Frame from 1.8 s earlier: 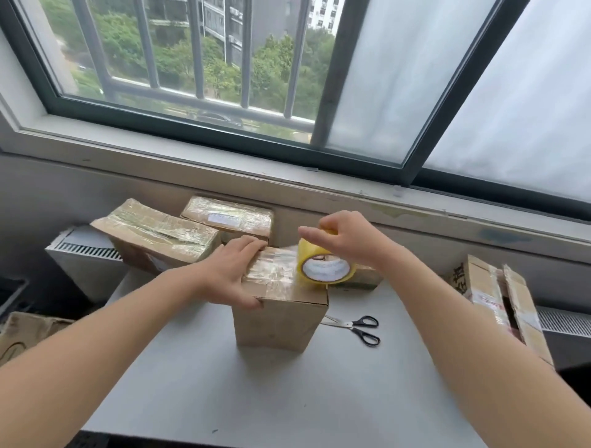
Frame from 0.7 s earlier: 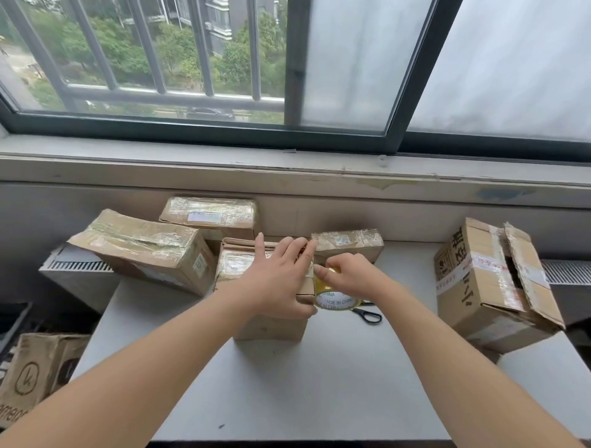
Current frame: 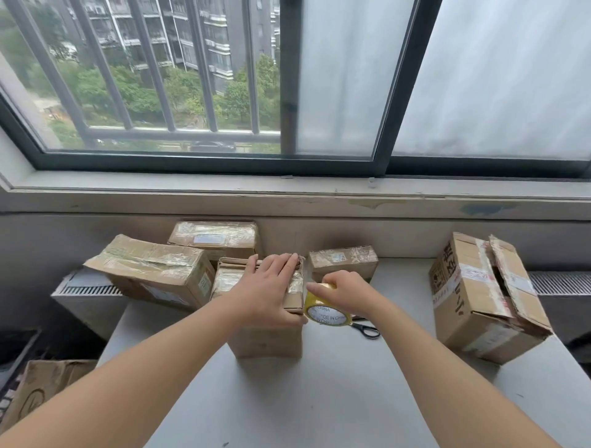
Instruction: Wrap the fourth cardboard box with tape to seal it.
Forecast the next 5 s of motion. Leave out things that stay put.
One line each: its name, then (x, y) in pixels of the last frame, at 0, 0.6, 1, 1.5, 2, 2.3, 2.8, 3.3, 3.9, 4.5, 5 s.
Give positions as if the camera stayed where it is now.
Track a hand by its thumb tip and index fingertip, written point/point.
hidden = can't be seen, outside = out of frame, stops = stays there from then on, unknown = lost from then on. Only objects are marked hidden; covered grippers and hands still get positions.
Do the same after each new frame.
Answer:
long cardboard box with white shipping label: (261, 311) (263, 312) (263, 313) (282, 335) (286, 332) (287, 327) (292, 326) (288, 325) (290, 324) (274, 326) (258, 318)
yellow roll of packing tape: (328, 308) (329, 307) (326, 268) (258, 312) (294, 306) (385, 301) (378, 322) (374, 329) (370, 332) (360, 335) (350, 324)
left hand: (307, 316)/(295, 250) (309, 325)/(306, 253) (276, 313)/(288, 266) (244, 362)/(241, 296) (258, 356)/(251, 294) (257, 356)/(252, 293) (261, 355)/(253, 291) (338, 356)/(318, 291) (286, 348)/(277, 293) (359, 362)/(338, 298) (325, 339)/(332, 281)
right hand: (307, 284)/(328, 300) (315, 287)/(335, 304) (315, 238)/(332, 254) (242, 303)/(255, 303) (268, 296)/(301, 297) (352, 293)/(384, 291) (350, 306)/(377, 313) (349, 308)/(371, 320) (346, 308)/(370, 321) (340, 310)/(360, 326) (335, 301)/(356, 317)

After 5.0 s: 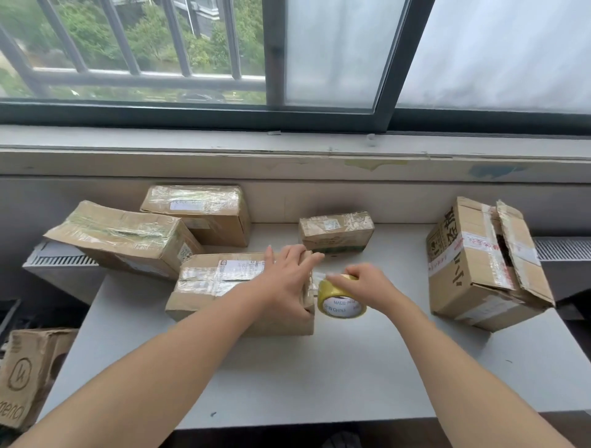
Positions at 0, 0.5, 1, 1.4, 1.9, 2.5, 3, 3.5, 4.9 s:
long cardboard box with white shipping label: (242, 294) (266, 288) (225, 281) (237, 281) (245, 281) (246, 280) (247, 280) (240, 286) (265, 301)
yellow roll of packing tape: (342, 298) (272, 239) (342, 242) (354, 250) (358, 205) (359, 257) (318, 289) (311, 289) (362, 292)
left hand: (314, 315)/(323, 253) (251, 290)/(244, 210) (194, 302)/(188, 228) (208, 299)/(204, 225) (217, 297)/(211, 224) (220, 301)/(214, 224) (243, 298)/(251, 240) (289, 297)/(298, 221) (212, 341)/(211, 263)
right hand: (326, 274)/(348, 291) (265, 211)/(281, 230) (307, 233)/(347, 228) (325, 238)/(360, 243) (330, 199)/(366, 200) (327, 243)/(363, 250) (303, 263)/(321, 275) (290, 262)/(311, 280) (336, 284)/(367, 285)

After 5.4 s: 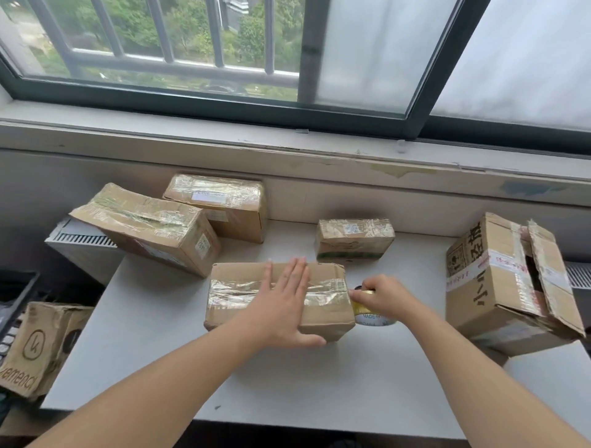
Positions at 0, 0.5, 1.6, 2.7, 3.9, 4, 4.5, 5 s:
long cardboard box with white shipping label: (280, 301) (267, 288) (300, 293) (287, 290) (285, 305) (288, 305) (292, 304) (294, 305)
yellow roll of packing tape: (373, 311) (354, 317) (368, 261) (365, 299) (375, 286) (377, 289) (399, 306) (384, 312)
left hand: (327, 337)/(307, 264) (332, 330)/(345, 264) (276, 301)/(289, 234) (343, 312)/(353, 263) (247, 339)/(252, 265) (247, 339)/(252, 265) (247, 342)/(255, 268) (267, 283)/(262, 266)
right hand: (347, 291)/(369, 303) (337, 291)/(361, 312) (344, 240)/(388, 248) (341, 267)/(374, 284) (337, 279)/(373, 276) (344, 279)/(379, 277) (368, 291)/(402, 296) (361, 294)/(382, 306)

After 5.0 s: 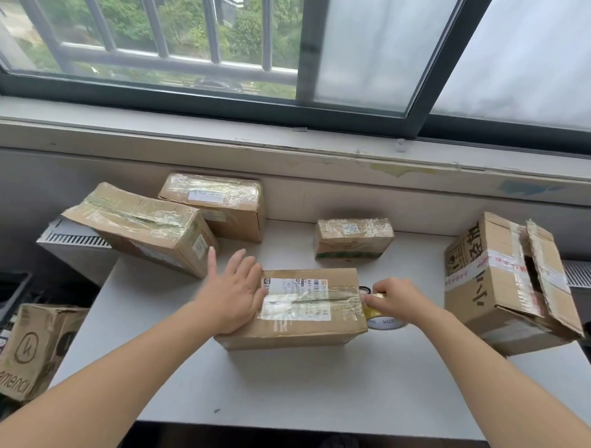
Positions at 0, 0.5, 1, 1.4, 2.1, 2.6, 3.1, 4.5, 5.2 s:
long cardboard box with white shipping label: (294, 308) (289, 306) (282, 307) (267, 281) (283, 286) stops
yellow roll of packing tape: (384, 313) (382, 317) (376, 323) (344, 342) (339, 342) (340, 339) (323, 351) (322, 368) (322, 378)
black-handled scissors: (364, 292) (364, 292) (364, 292) (364, 292) (364, 292) (354, 304) (345, 314) (381, 321) (353, 317)
left hand: (266, 286)/(260, 267) (354, 295)/(355, 261) (360, 343)/(359, 278) (292, 329)/(322, 297) (306, 326)/(301, 335) (325, 321)/(316, 318) (308, 337)/(308, 325) (304, 343)/(311, 339) (306, 345)/(309, 346)
right hand: (361, 295)/(382, 307) (358, 296)/(375, 308) (351, 299)/(371, 313) (331, 306)/(340, 327) (335, 336)/(333, 338) (344, 321)/(346, 336) (355, 314)/(354, 308) (395, 335)/(390, 327) (364, 327)/(365, 320)

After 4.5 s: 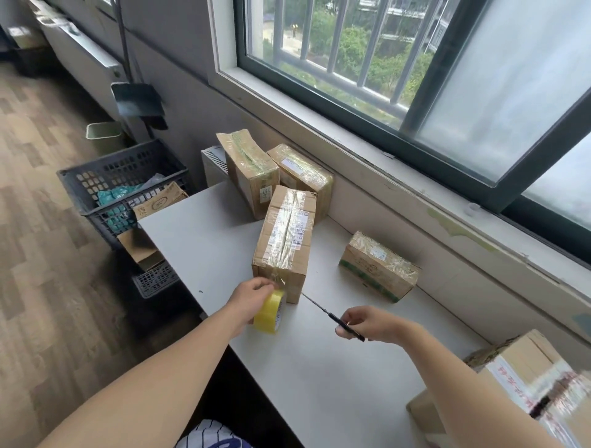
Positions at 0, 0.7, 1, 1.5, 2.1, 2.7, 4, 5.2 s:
long cardboard box with white shipping label: (284, 242) (284, 242) (284, 242) (284, 242) (284, 242) (284, 242) (291, 236) (310, 245)
yellow roll of packing tape: (270, 311) (265, 319) (264, 321) (263, 322) (258, 341) (278, 343) (224, 255) (285, 255)
black-handled scissors: (336, 320) (317, 299) (307, 297) (306, 295) (310, 313) (312, 349) stops
left hand: (272, 286)/(278, 287) (272, 289)/(274, 292) (273, 289)/(273, 292) (273, 291)/(271, 293) (275, 310)/(275, 314) (299, 319)/(298, 325) (250, 246)/(248, 250) (311, 244)/(309, 250)
right hand: (335, 331)/(342, 333) (316, 304)/(325, 309) (304, 301)/(315, 307) (301, 300)/(315, 303) (310, 325)/(329, 326) (338, 347)/(341, 350) (267, 266)/(292, 260) (351, 272)/(369, 258)

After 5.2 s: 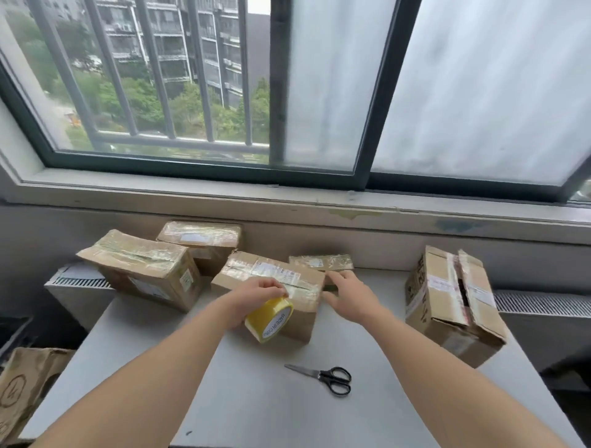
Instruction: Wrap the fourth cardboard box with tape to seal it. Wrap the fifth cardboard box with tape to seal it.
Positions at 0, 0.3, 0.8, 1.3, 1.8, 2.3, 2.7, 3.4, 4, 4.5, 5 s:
yellow roll of packing tape: (270, 319) (359, 295) (419, 304) (410, 317) (370, 325) (247, 322) (77, 348) (98, 406) (108, 405) (49, 402) (112, 375)
cardboard box with red-and-white tape and black characters: (452, 305) (452, 305) (469, 305) (470, 305) (456, 311) (326, 292) (123, 327) (180, 353) (174, 348) (158, 343) (154, 346)
left hand: (285, 292)/(286, 298) (375, 274)/(376, 278) (432, 282)/(435, 288) (423, 295)/(425, 300) (386, 301)/(389, 306) (266, 286)/(273, 292) (107, 307)/(109, 311) (134, 372)/(135, 375) (145, 380)/(144, 383) (87, 376)/(84, 381) (143, 354)/(148, 354)
right hand: (324, 291)/(325, 271) (408, 269)/(411, 253) (468, 304)/(489, 290) (484, 311)/(498, 304) (486, 303)/(483, 292) (414, 250)/(400, 232) (252, 228)/(216, 222) (230, 304)/(196, 303) (188, 339)/(198, 319) (132, 376)/(151, 328) (185, 368)/(226, 321)

